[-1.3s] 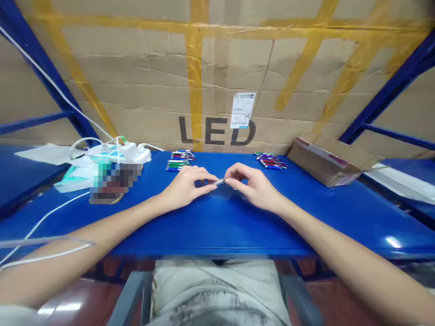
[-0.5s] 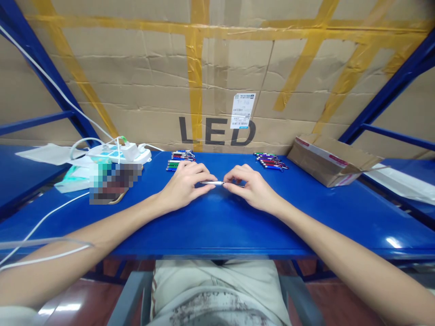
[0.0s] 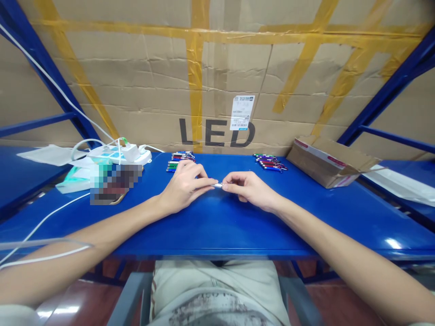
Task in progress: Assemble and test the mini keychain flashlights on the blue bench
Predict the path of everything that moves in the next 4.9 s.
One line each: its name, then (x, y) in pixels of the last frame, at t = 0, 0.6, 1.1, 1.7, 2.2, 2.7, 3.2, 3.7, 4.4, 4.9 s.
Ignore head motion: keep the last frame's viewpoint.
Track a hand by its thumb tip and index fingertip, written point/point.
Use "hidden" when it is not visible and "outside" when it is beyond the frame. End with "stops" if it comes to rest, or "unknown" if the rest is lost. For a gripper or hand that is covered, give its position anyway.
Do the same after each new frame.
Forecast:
right hand: (219, 186)/(222, 189) (223, 191)/(226, 190) (220, 187)/(224, 184) (225, 183)/(223, 186) (220, 184)/(222, 186) (222, 182)/(225, 181) (226, 182)/(223, 183) (223, 187)/(224, 190) (222, 186)/(225, 189) (224, 184)/(224, 186)

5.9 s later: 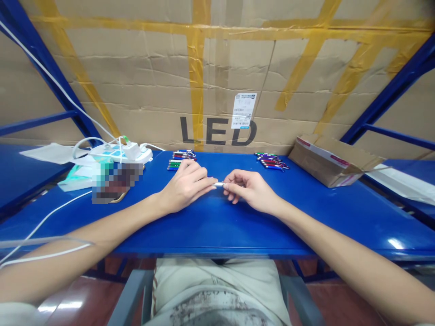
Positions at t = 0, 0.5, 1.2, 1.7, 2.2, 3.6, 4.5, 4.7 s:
silver mini flashlight: (217, 185) (216, 179) (207, 163) (219, 186) (222, 195) (224, 206) (219, 192) (218, 184)
silver carabiner clip: hidden hidden (238, 189) (239, 191) (237, 185) (241, 168) (235, 174) (231, 178)
left hand: (213, 186)/(218, 182) (214, 182)/(215, 177) (207, 166)/(207, 166) (218, 190)/(219, 186) (221, 200)/(222, 195) (224, 209)/(228, 206) (219, 194)/(220, 193) (217, 187)/(219, 186)
right hand: (221, 185)/(225, 187) (227, 176)/(227, 178) (239, 189)/(240, 189) (242, 191)/(244, 190) (238, 185)/(242, 190) (240, 168)/(243, 174) (233, 175)/(236, 181) (231, 179)/(233, 184)

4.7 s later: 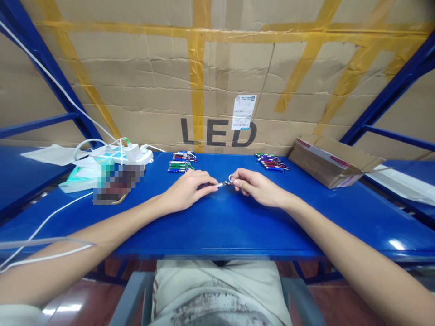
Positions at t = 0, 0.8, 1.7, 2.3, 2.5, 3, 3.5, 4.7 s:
silver mini flashlight: (218, 186) (219, 186) (215, 186) (219, 183) (219, 186) (219, 188) (218, 184) (217, 201)
silver carabiner clip: (232, 179) (225, 185) (222, 182) (225, 181) (226, 180) (225, 181) (225, 180) (229, 201)
left hand: (218, 188)/(220, 187) (220, 188)/(223, 186) (222, 186)/(223, 184) (222, 188)/(223, 185) (220, 189)/(222, 187) (221, 191)/(223, 187) (219, 186)/(221, 184) (216, 203)/(217, 201)
right hand: (231, 181)/(234, 185) (224, 189)/(227, 195) (224, 192)/(221, 193) (226, 186)/(223, 192) (228, 182)/(225, 190) (227, 185)/(222, 191) (227, 184)/(222, 193) (233, 200)/(234, 198)

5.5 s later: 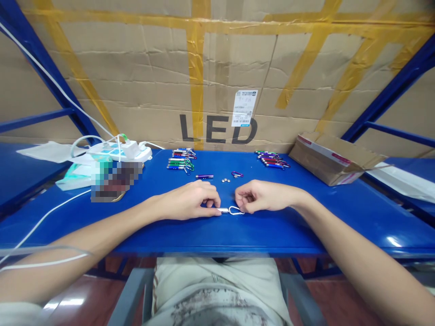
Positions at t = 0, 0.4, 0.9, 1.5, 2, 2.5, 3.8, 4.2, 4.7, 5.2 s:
purple mini flashlight body: (205, 177) (205, 177) (205, 177) (207, 177) (210, 174) (214, 170) (216, 177) (218, 180) stops
small button battery: (223, 181) (223, 181) (223, 181) (223, 181) (224, 181) hidden (226, 172) (222, 177) hidden hidden
left hand: (221, 214)/(216, 212) (221, 214)/(214, 211) (211, 182)/(209, 183) (206, 178)/(206, 174) (208, 177)/(207, 174) (214, 173)/(213, 170) (219, 183)/(218, 179) (221, 184)/(220, 181) stops
right hand: (247, 211)/(245, 211) (246, 212)/(245, 212) (232, 185)/(237, 189) (227, 182)/(221, 179) (225, 182)/(222, 182) (228, 183)/(227, 184) (225, 176)/(227, 170) (221, 178)/(225, 174) (222, 179)/(225, 178) (221, 180)/(225, 179)

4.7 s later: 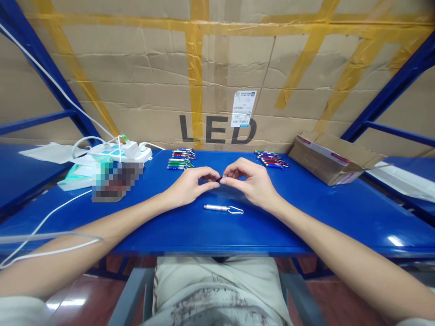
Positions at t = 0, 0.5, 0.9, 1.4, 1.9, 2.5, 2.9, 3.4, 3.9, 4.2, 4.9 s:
right hand: (221, 179)/(225, 178) (220, 180)/(225, 179) (224, 177)/(228, 173) (230, 179)/(229, 179) (232, 182)/(230, 182) (232, 178)/(234, 178) (226, 180)/(226, 175) (222, 180)/(224, 178) (220, 180)/(221, 178) (220, 180)/(221, 178) (221, 181)/(223, 175)

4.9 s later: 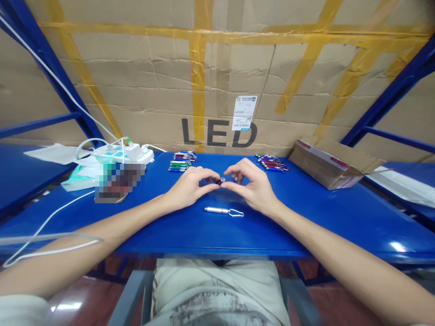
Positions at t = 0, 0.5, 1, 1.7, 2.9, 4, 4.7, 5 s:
right hand: (222, 184)/(224, 177) (225, 183)/(223, 184) (232, 177)/(229, 177) (230, 184)/(231, 184) (222, 183)/(221, 181) (240, 164)/(238, 166) (238, 180)/(235, 181) (238, 180)/(236, 182)

